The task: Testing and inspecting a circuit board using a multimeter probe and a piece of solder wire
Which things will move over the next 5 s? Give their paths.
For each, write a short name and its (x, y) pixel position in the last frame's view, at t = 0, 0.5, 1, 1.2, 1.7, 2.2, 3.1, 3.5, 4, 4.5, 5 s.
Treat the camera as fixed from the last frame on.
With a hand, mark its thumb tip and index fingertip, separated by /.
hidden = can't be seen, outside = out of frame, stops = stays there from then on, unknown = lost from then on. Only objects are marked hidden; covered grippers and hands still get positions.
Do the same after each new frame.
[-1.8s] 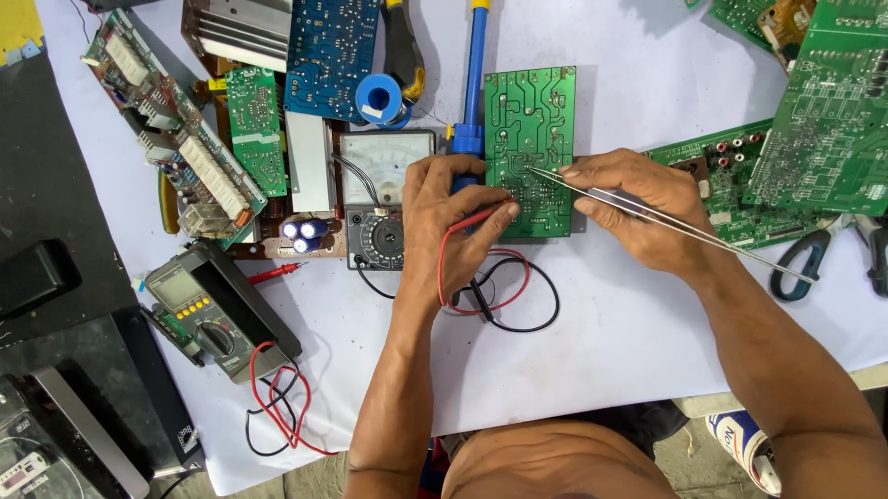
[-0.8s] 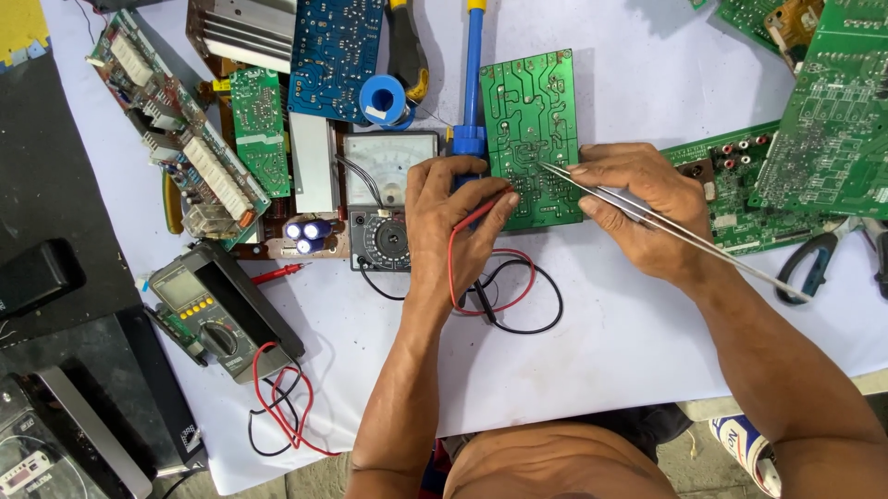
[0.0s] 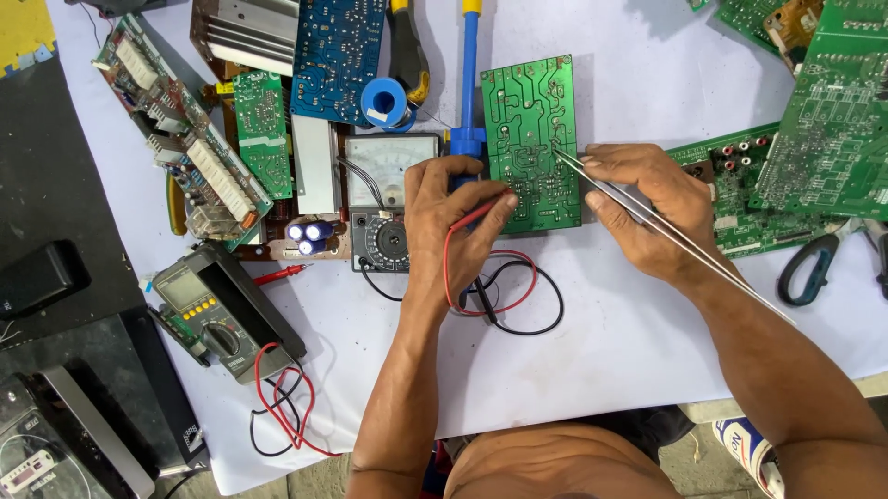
long metal tweezers: (672, 231) (658, 244) (665, 228) (663, 235) (656, 234) (663, 231) (660, 227) (659, 227) (669, 223) (664, 231) (666, 230)
right hand: (587, 191)/(592, 172) (577, 203)/(573, 189) (583, 193)/(583, 178) (577, 199)/(574, 185) (578, 198)/(575, 179) (573, 207)/(570, 189) (579, 193)/(581, 175) (583, 192)/(587, 172) (582, 199)/(583, 177) stops

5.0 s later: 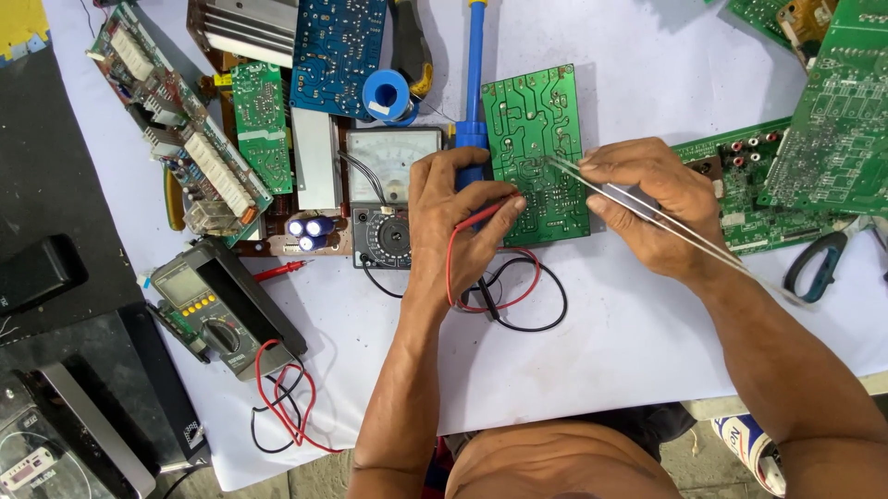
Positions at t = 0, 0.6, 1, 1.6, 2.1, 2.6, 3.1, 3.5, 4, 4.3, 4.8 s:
left hand: (523, 199)/(511, 187) (522, 198)/(512, 186) (518, 195)/(508, 183) (521, 195)/(511, 183) (520, 192)/(510, 180) (510, 185)/(500, 173) (506, 182)/(496, 170) (519, 194)/(509, 182) (511, 190)/(501, 178) (520, 192)/(508, 181) (507, 184)/(501, 174)
right hand: (585, 193)/(588, 174) (584, 199)/(584, 182) (585, 199)/(584, 177) (582, 199)/(581, 180) (587, 197)/(585, 180) (583, 197)/(582, 180) (577, 199)/(578, 176) (577, 198)/(578, 178) (585, 191)/(584, 174) (580, 200)/(578, 180) (573, 209)/(568, 193)

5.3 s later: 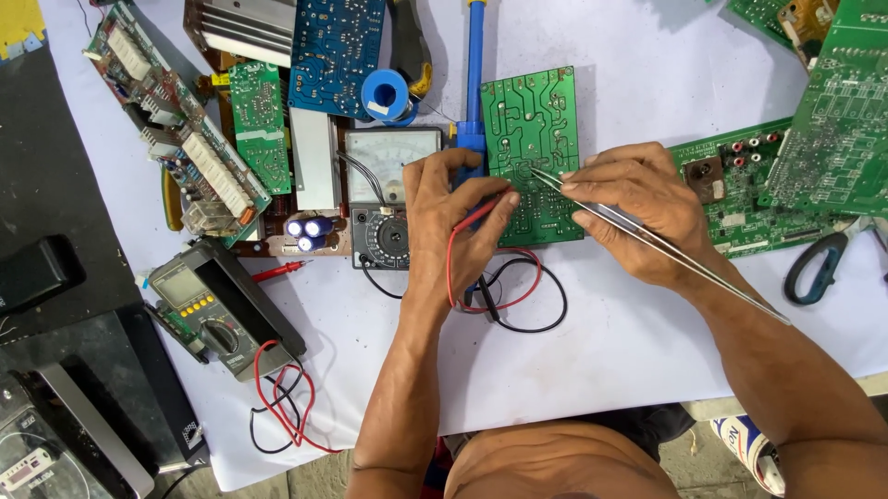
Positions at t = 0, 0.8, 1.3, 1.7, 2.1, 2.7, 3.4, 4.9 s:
left hand: (516, 196)/(507, 187) (523, 207)/(514, 199) (524, 216)/(515, 208) (509, 192)/(503, 184) (518, 203)/(509, 196) (505, 189)/(498, 187) (518, 205)/(510, 200) (512, 199)/(503, 191)
right hand: (571, 213)/(565, 194) (572, 217)/(564, 199) (573, 209)/(565, 191) (574, 212)/(566, 192) (574, 213)/(566, 195) (573, 211)/(568, 192) (579, 198)/(577, 179) (577, 210)/(570, 192)

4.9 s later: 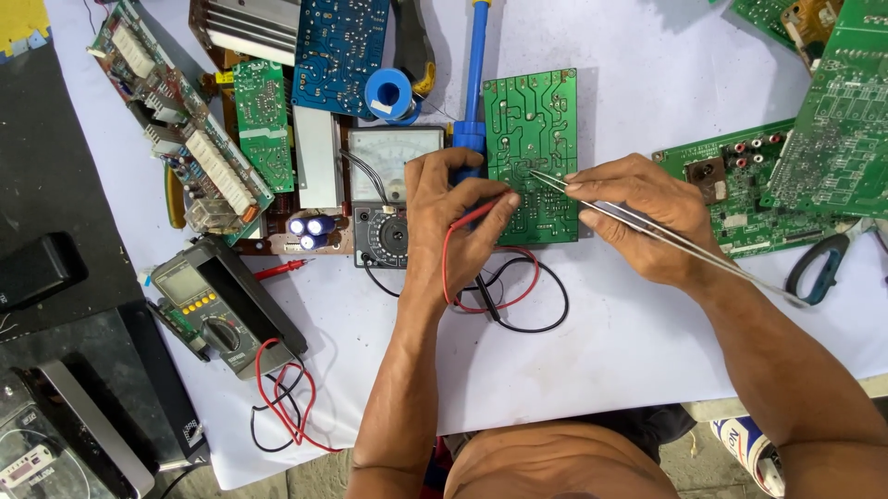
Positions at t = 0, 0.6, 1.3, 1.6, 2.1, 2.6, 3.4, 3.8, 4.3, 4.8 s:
long metal tweezers: (663, 234) (645, 245) (638, 236) (656, 242) (652, 243) (656, 243) (651, 242) (649, 245) (657, 238) (660, 234)
small rectangular green circuit board: (530, 157) (528, 164) (525, 167) (527, 173) (527, 173) (529, 175) (532, 174) (534, 170) stops

